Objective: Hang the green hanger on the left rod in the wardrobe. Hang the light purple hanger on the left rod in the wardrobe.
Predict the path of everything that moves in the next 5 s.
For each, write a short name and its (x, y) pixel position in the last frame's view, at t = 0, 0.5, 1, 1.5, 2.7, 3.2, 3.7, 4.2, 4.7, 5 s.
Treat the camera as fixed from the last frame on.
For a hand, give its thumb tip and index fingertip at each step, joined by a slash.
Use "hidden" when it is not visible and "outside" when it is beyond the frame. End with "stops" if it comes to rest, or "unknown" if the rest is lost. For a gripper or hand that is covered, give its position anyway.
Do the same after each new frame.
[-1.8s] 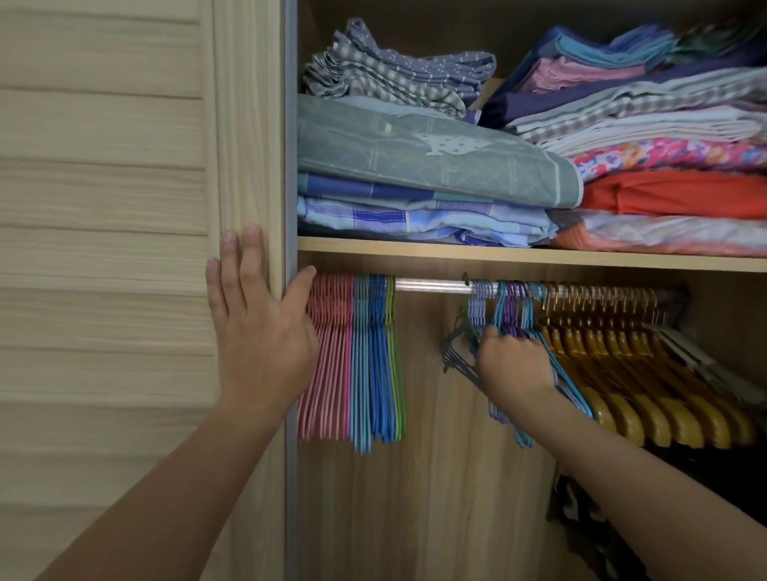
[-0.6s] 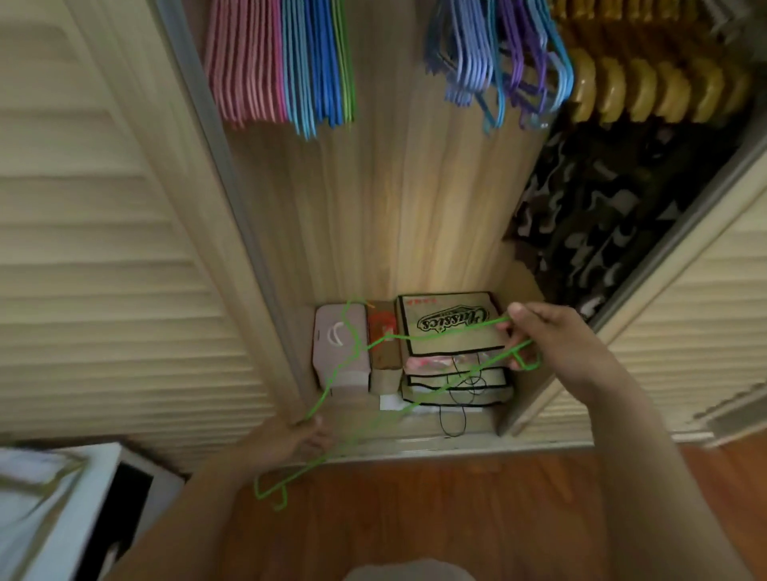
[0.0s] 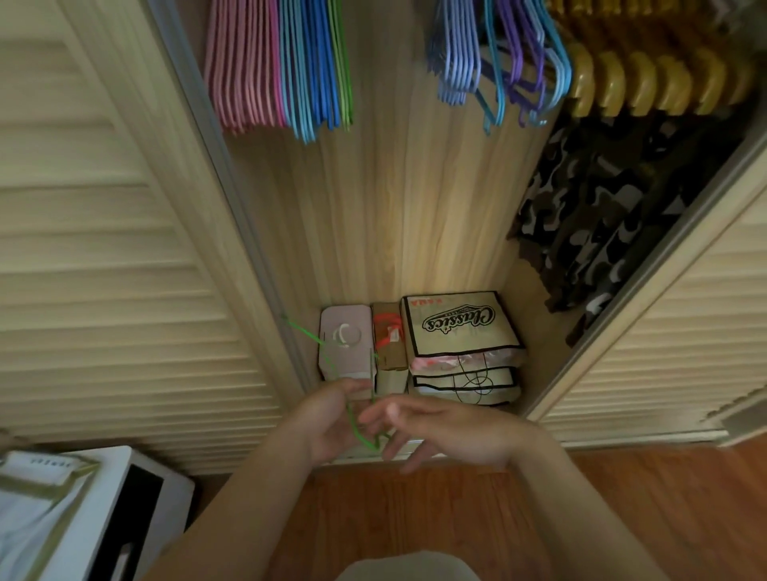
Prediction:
green hanger: (348, 377) (356, 358) (419, 204) outside (351, 54) stops
light purple hanger: hidden hidden hidden hidden outside outside (397, 19) (393, 350) (381, 402) (347, 389)
left hand: (366, 387)/(378, 391) (386, 361)/(401, 379) (257, 156)/(274, 131) outside outside outside outside (319, 333)/(320, 311) (323, 442)/(326, 469) (348, 405)/(364, 421)
right hand: (388, 405)/(366, 418) (387, 402)/(375, 382) (456, 235)/(445, 271) (415, 25)/(398, 57) (439, 67)/(446, 50) (479, 25)/(470, 21) (440, 36)/(435, 25) (462, 316)/(453, 334) (522, 335)/(515, 352) (479, 361)/(475, 364)

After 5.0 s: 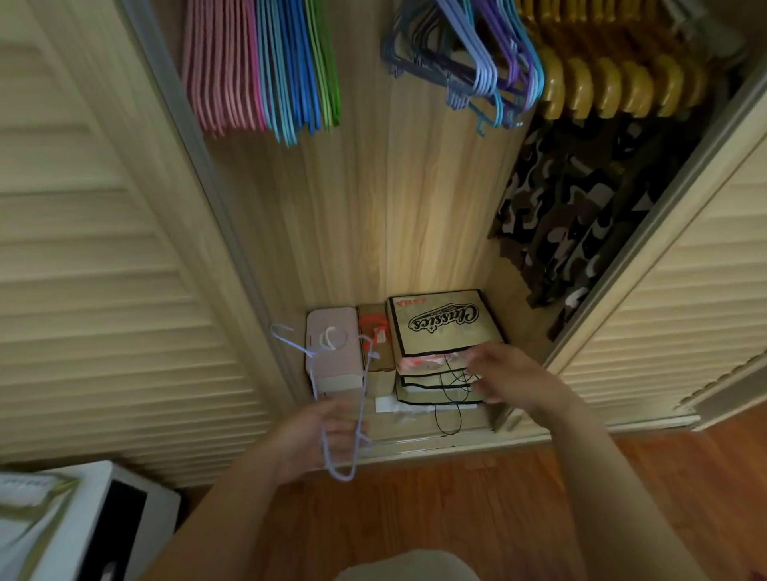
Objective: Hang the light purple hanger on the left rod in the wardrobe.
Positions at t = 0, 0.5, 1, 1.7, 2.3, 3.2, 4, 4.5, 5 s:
light purple hanger: (336, 389) (357, 369) (371, 350) (397, 69) (348, 46) (342, 81) stops
light purple hanger: hidden hidden hidden hidden hidden (438, 7) (393, 5) (395, 248) (365, 412)
left hand: (337, 406)/(353, 421) (382, 361)/(404, 390) (403, 353)/(422, 382) outside outside outside outside outside (299, 441)/(303, 453)
right hand: (465, 357)/(461, 360) (411, 373)/(393, 385) (390, 393)/(376, 382) (421, 57)/(403, 89) (341, 36)/(346, 18) (484, 84)/(482, 64) outside (445, 214)/(444, 222) (469, 339)/(459, 354)

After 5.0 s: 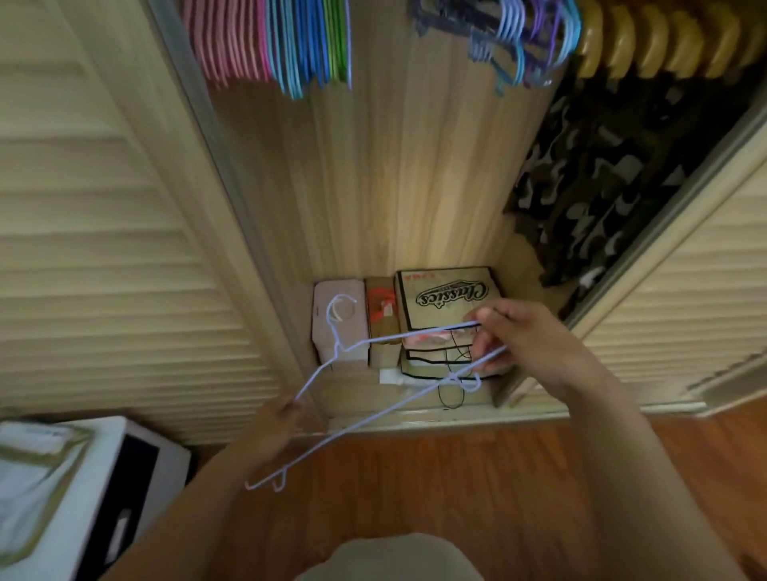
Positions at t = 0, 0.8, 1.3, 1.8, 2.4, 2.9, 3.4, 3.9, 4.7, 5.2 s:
light purple hanger: (369, 381) (338, 376) (352, 342) (427, 128) outside (372, 15) (364, 34) stops
light purple hanger: hidden hidden hidden hidden hidden hidden hidden outside outside (399, 184)
left hand: (303, 407)/(307, 418) (336, 372)/(344, 390) (384, 355)/(392, 362) outside outside outside outside outside outside outside
right hand: (480, 313)/(469, 327) (389, 390)/(375, 407) (394, 361)/(382, 378) (472, 155)/(437, 168) outside (365, 1)/outside (440, 87)/(433, 71) (500, 32)/(501, 4) outside (459, 166)/(452, 173)

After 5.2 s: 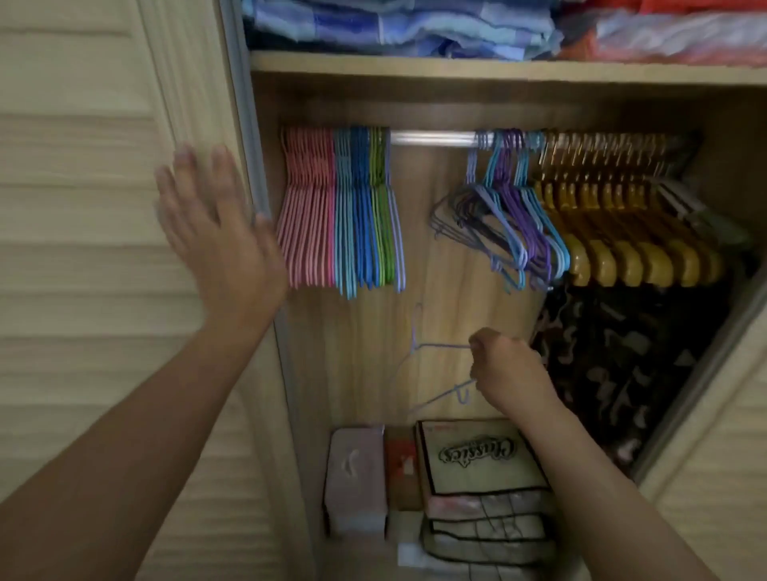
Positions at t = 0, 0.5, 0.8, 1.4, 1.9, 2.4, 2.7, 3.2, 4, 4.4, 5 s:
light purple hanger: (431, 371) outside outside (381, 575) (415, 505) (456, 302) (432, 212) (408, 225) (400, 239) stops
light purple hanger: hidden hidden hidden hidden hidden hidden hidden hidden hidden (479, 205) (439, 226)
left hand: (258, 219)/(210, 161) outside outside outside (452, 519)/(477, 554) (317, 234)/(297, 178) (255, 160)/(190, 81) (254, 168)/(192, 93) (251, 172)/(194, 90) (252, 172)/(191, 94) (255, 174)/(195, 102)
right hand: (483, 357)/(477, 361) (530, 525)/(514, 541) (568, 534)/(561, 542) outside (453, 545)/(435, 575) (503, 324)/(473, 342) (458, 216)/(434, 234) (411, 240)/(414, 227) (503, 253)/(515, 238) (514, 253)/(515, 240) (472, 235)/(474, 220)

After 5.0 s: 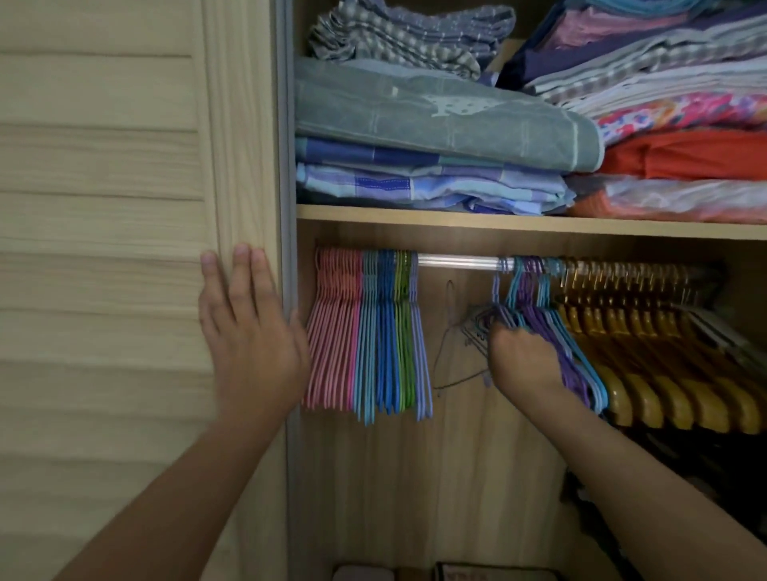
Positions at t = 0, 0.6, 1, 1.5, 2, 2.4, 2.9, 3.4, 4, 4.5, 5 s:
light purple hanger: (464, 353) outside outside outside outside outside (479, 364) (455, 340) (434, 347) (430, 353) (430, 353)
left hand: (290, 311)/(247, 255) outside outside outside outside outside (301, 334)/(259, 275) (290, 315)/(246, 265) (289, 314)/(245, 265) (287, 321)/(246, 270) (286, 324)/(245, 272)
right hand: (499, 367)/(501, 352) outside outside outside outside outside (532, 406)/(487, 420) (473, 363)/(461, 363) (441, 383)/(448, 365) (530, 396)/(549, 395) (544, 381)/(545, 390)

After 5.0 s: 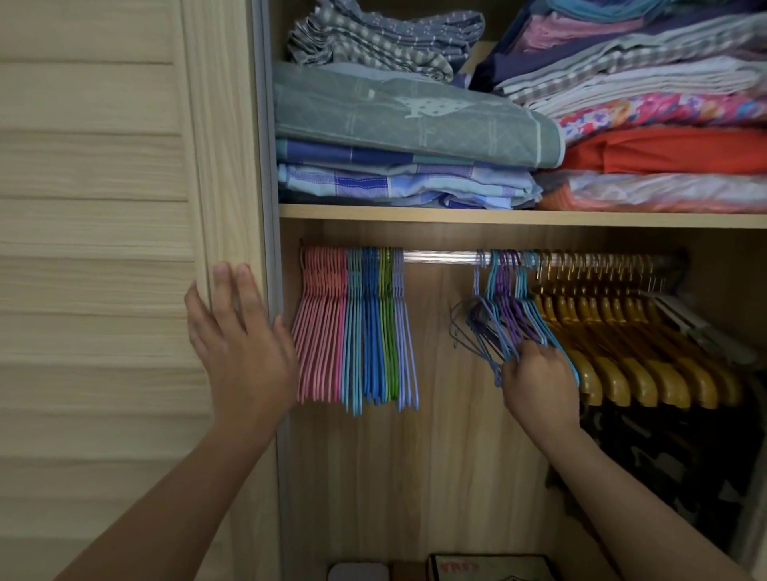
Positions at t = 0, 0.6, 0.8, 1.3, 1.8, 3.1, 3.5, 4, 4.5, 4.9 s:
light purple hanger: (482, 331) (450, 344) (438, 440) outside outside (464, 459) (443, 326) (421, 334) (421, 347) (421, 347)
left hand: (272, 318)/(231, 269) (273, 313)/(234, 267) (278, 372)/(242, 313) outside outside (323, 426)/(330, 406) (277, 305)/(233, 252) (277, 304)/(231, 251) (274, 310)/(232, 258) (274, 314)/(232, 259)
right hand: (519, 365)/(520, 373) (487, 339)/(486, 337) (480, 402)/(487, 417) outside outside (491, 488)/(470, 500) (467, 342)/(444, 351) (429, 353)/(419, 359) (472, 379)/(469, 370) (510, 377)/(515, 366)

